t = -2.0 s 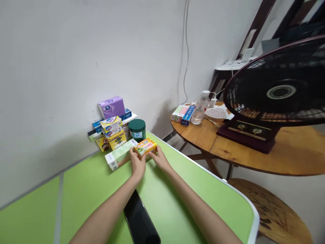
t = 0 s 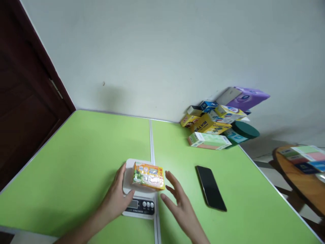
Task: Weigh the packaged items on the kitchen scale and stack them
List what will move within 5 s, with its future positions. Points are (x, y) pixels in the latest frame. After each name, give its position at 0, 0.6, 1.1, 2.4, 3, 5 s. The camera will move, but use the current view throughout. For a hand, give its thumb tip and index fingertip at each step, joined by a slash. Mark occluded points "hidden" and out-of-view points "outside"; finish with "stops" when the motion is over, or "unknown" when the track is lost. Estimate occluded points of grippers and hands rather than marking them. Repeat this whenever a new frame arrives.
small orange-yellow soap pack: (148, 176) (114, 131) (84, 104) hidden hidden (74, 108)
light green toothpaste box: (210, 140) (210, 140) (210, 140) (210, 140) (216, 137) (128, 151)
left hand: (132, 191)/(127, 164) (115, 147)/(116, 131) (82, 112)/(84, 104) (155, 159)/(164, 162) (207, 141)/(205, 132) (104, 154)/(108, 141)
right hand: (162, 193)/(167, 172) (130, 145)/(130, 132) (92, 115)/(93, 106) (169, 167)/(163, 162) (239, 148)/(239, 140) unknown

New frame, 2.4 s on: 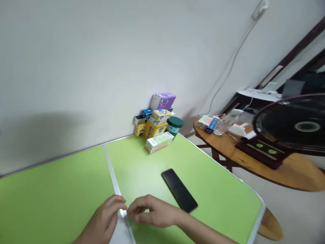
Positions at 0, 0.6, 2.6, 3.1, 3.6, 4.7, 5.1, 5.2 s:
light green toothpaste box: (159, 140) (162, 139) (74, 229) (31, 172) (33, 168) (27, 169) stops
left hand: (117, 213)/(129, 209) (158, 148)/(153, 139) outside/(26, 241) outside outside (53, 231)/(62, 228) unknown
right hand: (135, 218)/(127, 212) (178, 141)/(175, 135) unknown

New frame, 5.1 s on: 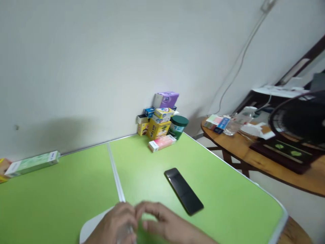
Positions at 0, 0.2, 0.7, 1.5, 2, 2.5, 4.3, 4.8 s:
pink toothpaste box: (162, 142) (162, 142) (162, 142) (112, 231) (109, 243) (86, 213) (40, 157) (40, 157)

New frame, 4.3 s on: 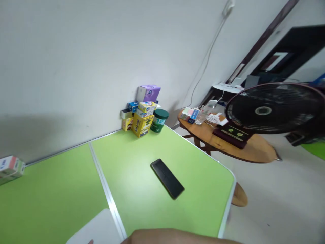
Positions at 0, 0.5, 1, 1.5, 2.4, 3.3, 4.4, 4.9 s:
yellow and white soap box: (147, 106) (147, 106) (149, 116) outside outside outside outside outside

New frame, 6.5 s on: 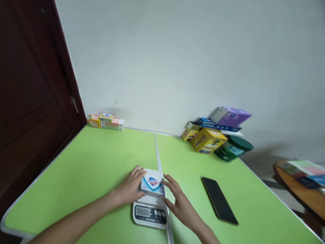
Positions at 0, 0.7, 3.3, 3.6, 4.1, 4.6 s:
white and blue soap box: (153, 183) (124, 119) (119, 117) stops
purple tissue pack: (231, 117) hidden (242, 121) (178, 163) (158, 179) (140, 166)
left hand: (143, 193)/(147, 173) (115, 130)/(109, 121) (228, 135)/(228, 116) (160, 186)/(153, 162) (142, 194)/(134, 164) (127, 176)/(127, 153)
right hand: (165, 195)/(161, 181) (127, 123)/(126, 119) (257, 129)/(261, 120) (190, 190)/(195, 170) (173, 190)/(174, 172) (145, 172)/(150, 159)

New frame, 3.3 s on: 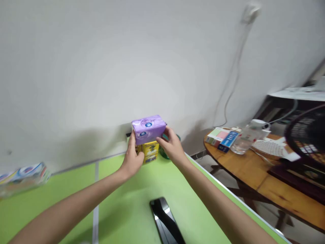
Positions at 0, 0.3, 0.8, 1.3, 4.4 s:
purple tissue pack: (149, 129) (74, 242) outside outside (56, 170)
blue toothpaste box: (153, 127) (153, 127) (153, 127) (153, 127) (113, 205)
left hand: (140, 151)/(134, 129) outside outside outside outside/(58, 223)
right hand: (157, 136)/(158, 125) outside/(99, 239) outside/(97, 237) outside/(51, 242) outside/(141, 206)

